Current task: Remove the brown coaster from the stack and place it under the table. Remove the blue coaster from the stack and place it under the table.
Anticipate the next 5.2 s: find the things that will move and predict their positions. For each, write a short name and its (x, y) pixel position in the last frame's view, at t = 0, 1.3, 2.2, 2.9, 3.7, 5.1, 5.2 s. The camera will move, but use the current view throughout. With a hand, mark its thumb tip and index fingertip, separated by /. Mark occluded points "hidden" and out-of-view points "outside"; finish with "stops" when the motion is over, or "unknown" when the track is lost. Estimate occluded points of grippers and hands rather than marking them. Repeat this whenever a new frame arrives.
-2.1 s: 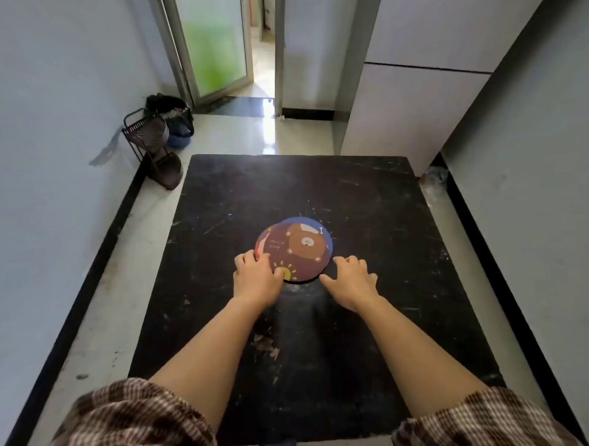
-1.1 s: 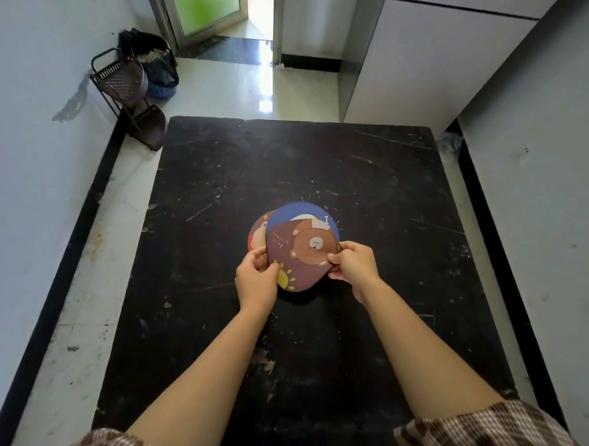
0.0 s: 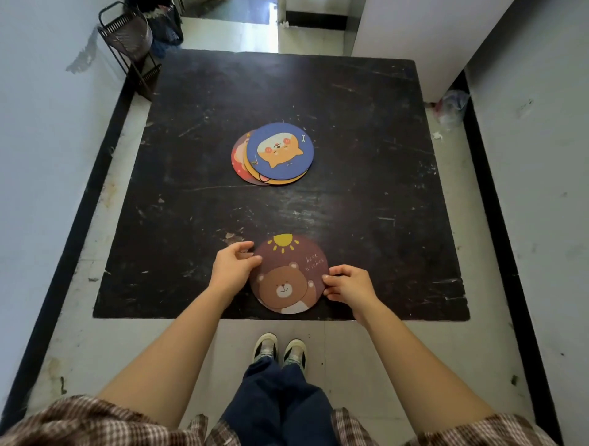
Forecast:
left hand: (258, 256)/(252, 240) (244, 264)/(247, 249) (389, 255)/(380, 237) (468, 219)/(447, 206) (399, 154)/(376, 153) (293, 162)/(270, 165) (290, 161)/(268, 165)
right hand: (324, 279)/(325, 277) (312, 291)/(321, 293) (427, 269)/(435, 263) (493, 229)/(490, 210) (413, 144)/(400, 130) (294, 128)/(294, 123) (294, 125)/(294, 125)

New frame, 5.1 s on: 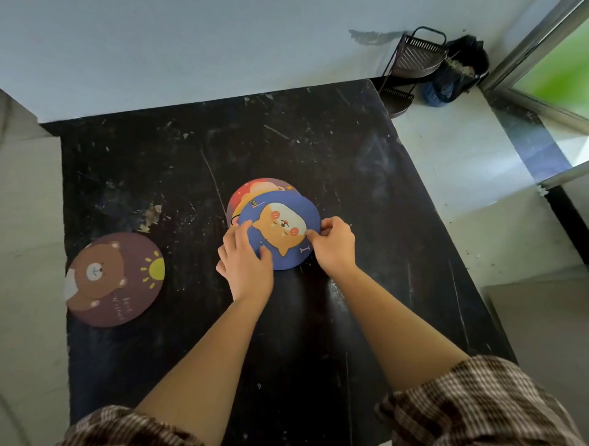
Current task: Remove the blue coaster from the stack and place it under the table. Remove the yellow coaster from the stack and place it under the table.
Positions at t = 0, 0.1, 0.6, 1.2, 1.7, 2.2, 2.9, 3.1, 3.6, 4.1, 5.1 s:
blue coaster with dog face: (280, 230) (280, 232) (310, 284) (330, 391) (323, 400) (324, 399) (321, 405) stops
left hand: (262, 245)/(245, 221) (257, 241)/(240, 218) (299, 303)/(290, 288) (301, 388)/(296, 371) (283, 402)/(277, 371) (284, 393)/(278, 367) (280, 394)/(272, 369) (279, 394)/(273, 369) (327, 382)/(321, 355) (439, 342)/(420, 319) (417, 234)/(393, 226)
right hand: (310, 232)/(317, 231) (313, 231)/(313, 231) (347, 305)/(346, 299) (374, 388)/(375, 390) (373, 407)/(376, 422) (368, 417)/(381, 430) (361, 421)/(383, 444) (364, 423)/(387, 445) (383, 400)/(399, 394) (485, 348)/(488, 332) (442, 213)/(426, 195)

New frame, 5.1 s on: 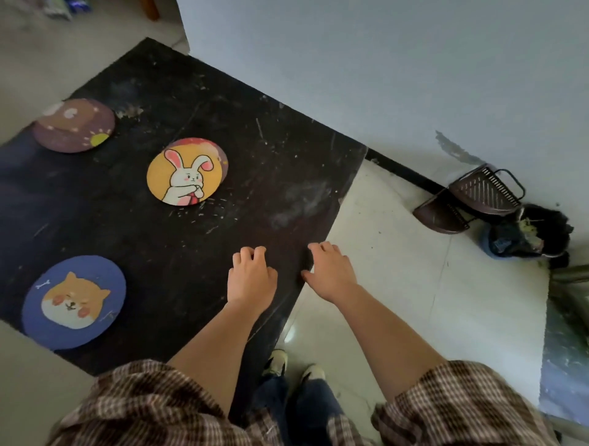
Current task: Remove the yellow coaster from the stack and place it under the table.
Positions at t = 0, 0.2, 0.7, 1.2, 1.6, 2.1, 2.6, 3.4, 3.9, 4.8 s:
yellow coaster with rabbit: (185, 174) (185, 174) (185, 174) (185, 174) (186, 174) (199, 178) (264, 208) (283, 240) stops
left hand: (269, 263)/(260, 244) (267, 245)/(255, 228) (255, 224)/(235, 214) (199, 202)/(174, 202) (175, 193)/(153, 198) (190, 193)/(166, 199) (244, 233)/(250, 233) (275, 271)/(269, 276) (275, 272)/(269, 276) (272, 258)/(259, 261)
right hand: (302, 266)/(308, 246) (295, 242)/(296, 221) (283, 208)/(277, 190) (229, 174)/(226, 157) (214, 165)/(220, 163) (220, 166)/(214, 149) (279, 186)/(264, 177) (300, 214)/(290, 207) (307, 216)/(296, 209) (303, 214)/(297, 205)

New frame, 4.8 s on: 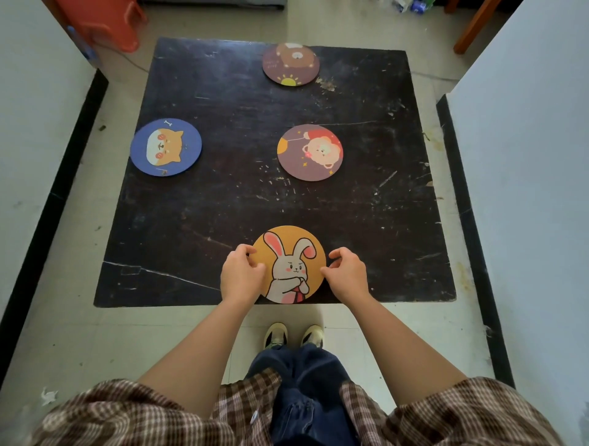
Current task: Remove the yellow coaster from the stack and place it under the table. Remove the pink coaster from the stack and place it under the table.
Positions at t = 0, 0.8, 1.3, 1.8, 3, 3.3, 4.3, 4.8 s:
pink coaster with bear and balloon: (310, 153) (310, 153) (310, 153) (310, 153) (314, 152) (326, 152) (395, 153) (395, 153)
left hand: (262, 260)/(254, 250) (385, 239)/(373, 230) (395, 218)/(380, 212) (358, 194)/(340, 192) (329, 165)/(313, 181) (339, 166)/(320, 183) (398, 173)/(384, 181) (400, 172)/(388, 183)
right hand: (322, 266)/(328, 255) (415, 243)/(415, 229) (418, 214)/(412, 199) (373, 174)/(362, 161) (309, 130)/(306, 121) (323, 126)/(314, 125) (402, 126)/(395, 125) (403, 126)/(405, 127)

